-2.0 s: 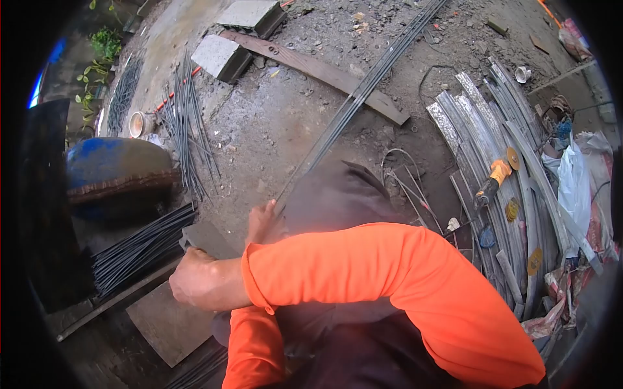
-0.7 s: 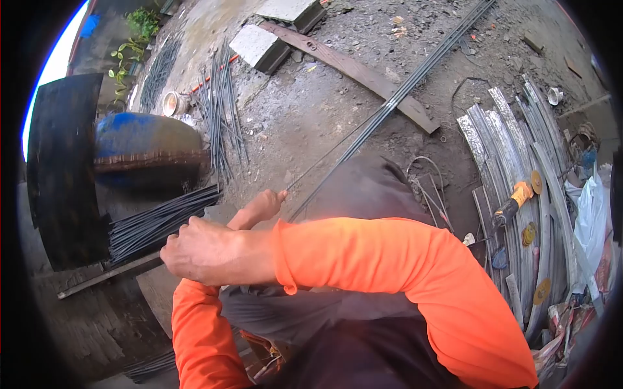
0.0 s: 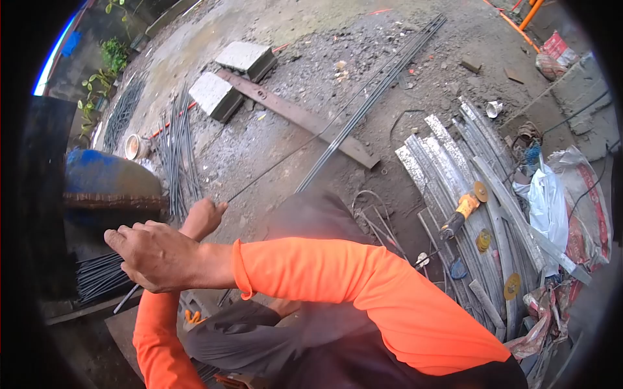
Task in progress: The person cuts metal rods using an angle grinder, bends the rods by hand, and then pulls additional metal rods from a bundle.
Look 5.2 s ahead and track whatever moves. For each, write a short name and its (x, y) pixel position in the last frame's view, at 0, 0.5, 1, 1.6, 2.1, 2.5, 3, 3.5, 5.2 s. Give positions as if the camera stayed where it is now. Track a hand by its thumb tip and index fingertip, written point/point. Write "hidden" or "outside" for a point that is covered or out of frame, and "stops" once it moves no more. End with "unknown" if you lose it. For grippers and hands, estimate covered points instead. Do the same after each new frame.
thin steel rebar rod: (230, 200) (223, 218) (230, 140) (244, 223) (224, 144) (229, 212) (228, 284) (138, 258) hidden
left hand: (225, 204)/(211, 213) (218, 225)/(217, 224) (217, 150)/(209, 152) (237, 242)/(236, 244) (219, 147)/(211, 145) (221, 220)/(220, 222) (251, 266)/(250, 271) (136, 195)/(120, 195) (264, 232)/(265, 236)
right hand: (132, 265)/(117, 238) (148, 261)/(133, 238) (202, 291)/(201, 285) (218, 303)/(214, 289) (223, 315)/(219, 301) (226, 309)/(222, 292) (233, 311)/(229, 299) (233, 307)/(223, 302) (230, 312)/(224, 303)

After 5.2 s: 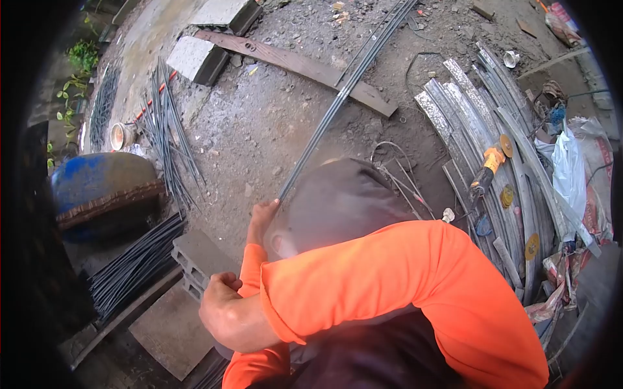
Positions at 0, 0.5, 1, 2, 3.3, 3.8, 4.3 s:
thin steel rebar rod: (283, 194) (279, 186) (271, 192) (235, 230) (241, 96) (249, 234) (210, 185)
left hand: (275, 200)/(276, 204) (271, 201)/(269, 207) (261, 209)/(260, 224) (226, 270)/(222, 284) (234, 82)/(211, 77) (241, 251)/(238, 251) (206, 246)/(210, 253)
right hand: (259, 318)/(248, 306) (250, 244)/(249, 286) (229, 304)/(232, 301) (248, 126)/(266, 122) (317, 87)/(317, 91) (377, 188)/(374, 187) (421, 198)/(408, 178)

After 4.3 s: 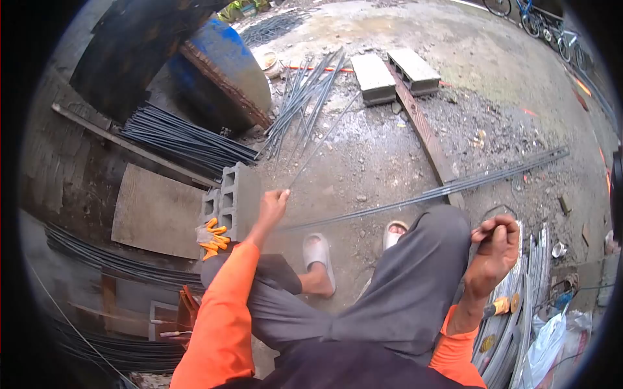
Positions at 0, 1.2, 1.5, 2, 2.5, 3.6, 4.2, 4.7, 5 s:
thin steel rebar rod: (310, 160) (336, 106) stops
thin steel rebar rod: hidden hidden (342, 217) (344, 215) (345, 204) (410, 167) (329, 215) (367, 179) (350, 181)
left hand: (286, 187)/(280, 195) (340, 221)/(333, 211) (342, 223)/(335, 217) (341, 215)/(333, 217) (323, 210)/(306, 219) (405, 169)/(394, 164) (322, 218)/(317, 217) (368, 182)/(351, 179) (400, 181)/(393, 173)
right hand: (499, 227)/(497, 218) (371, 259)/(378, 247) (385, 261)/(392, 248) (427, 278)/(432, 253) (429, 160)/(432, 166) (426, 163)/(425, 169) (424, 232)/(426, 230) (459, 179)/(468, 169) (430, 138)/(437, 132)

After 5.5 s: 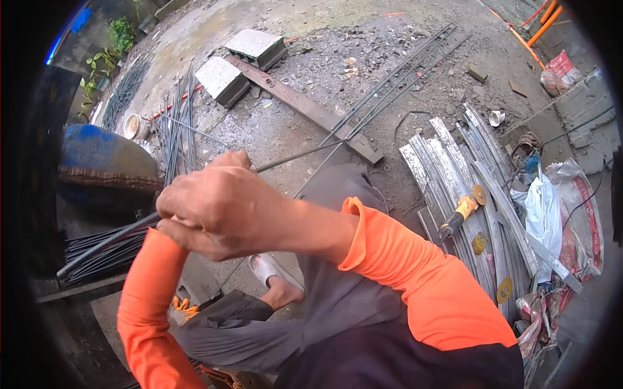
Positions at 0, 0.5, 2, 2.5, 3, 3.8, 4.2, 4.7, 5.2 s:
thin steel rebar rod: (214, 188) (223, 118) (211, 142) (186, 181) (175, 202) hidden hidden hidden hidden
thin steel rebar rod: (295, 195) (295, 195) (295, 195) (295, 195) (295, 195) (272, 219) (280, 207) (294, 186) (269, 146)
left hand: (244, 177)/(234, 169) (251, 123)/(239, 111) (228, 144)/(212, 141) (233, 256)/(227, 259) (184, 213)/(174, 217) (265, 240)/(258, 236) (256, 240)/(255, 241) (242, 250)/(239, 264) (259, 150)/(248, 149)
right hand: (169, 229)/(173, 211) (157, 262)/(176, 246) (168, 262)/(187, 241) (172, 290)/(188, 264) (194, 298)/(200, 276) (220, 294)/(218, 283) (238, 195)/(240, 175) (291, 146)/(300, 152) (311, 116)/(309, 125)

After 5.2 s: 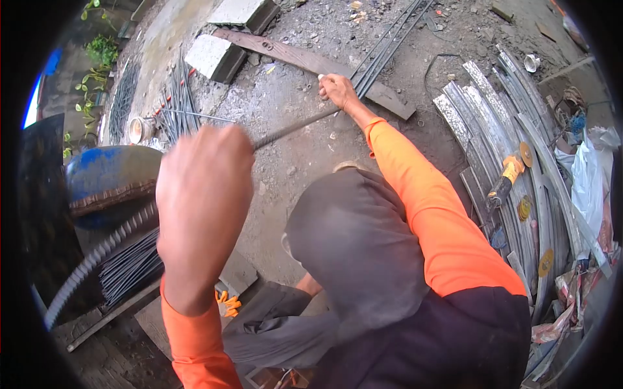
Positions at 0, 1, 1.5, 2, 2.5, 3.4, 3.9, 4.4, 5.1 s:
thin steel rebar rod: (261, 143) (208, 231) (103, 264) hidden hidden hidden hidden hidden hidden
bundle of steel rebar rods: (391, 41) (391, 41) (391, 41) (391, 41) (354, 49) hidden hidden hidden hidden
left hand: (247, 154)/(232, 157) (234, 242)/(236, 249) (146, 229)/(142, 226) (194, 320)/(190, 316) (191, 271)/(196, 272) (174, 365)/(175, 351) unknown
right hand: (321, 74)/(321, 85) (409, 185)/(403, 190) (422, 185)/(422, 186) (394, 82)/(384, 58) (371, 63)/(364, 58) unknown

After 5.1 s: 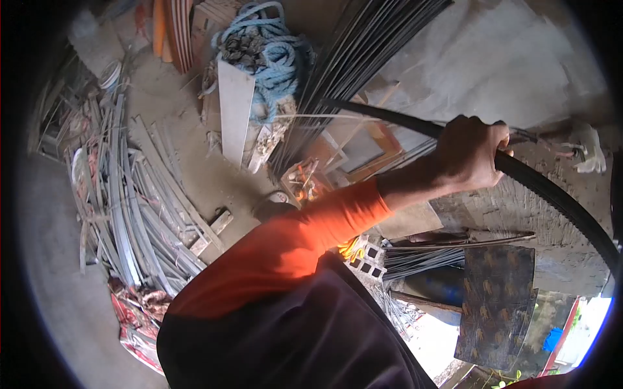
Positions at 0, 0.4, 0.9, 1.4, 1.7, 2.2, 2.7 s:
bundle of steel rebar rods: (501, 160) (444, 80) (405, 44) (376, 30) (382, 37) hidden hidden
left hand: (499, 163)/(498, 150) (438, 80)/(436, 77) (328, 92)/(322, 78) (184, 214)/(184, 216) (201, 200)/(200, 207) (249, 150)/(245, 152) (278, 191)/(273, 190)
right hand: (526, 327)/(511, 329) (573, 203)/(559, 213) (443, 31)/(437, 41) (400, 15)/(416, 22) (405, 21)/(420, 30) (439, 134)/(413, 123) (279, 344)/(274, 347)

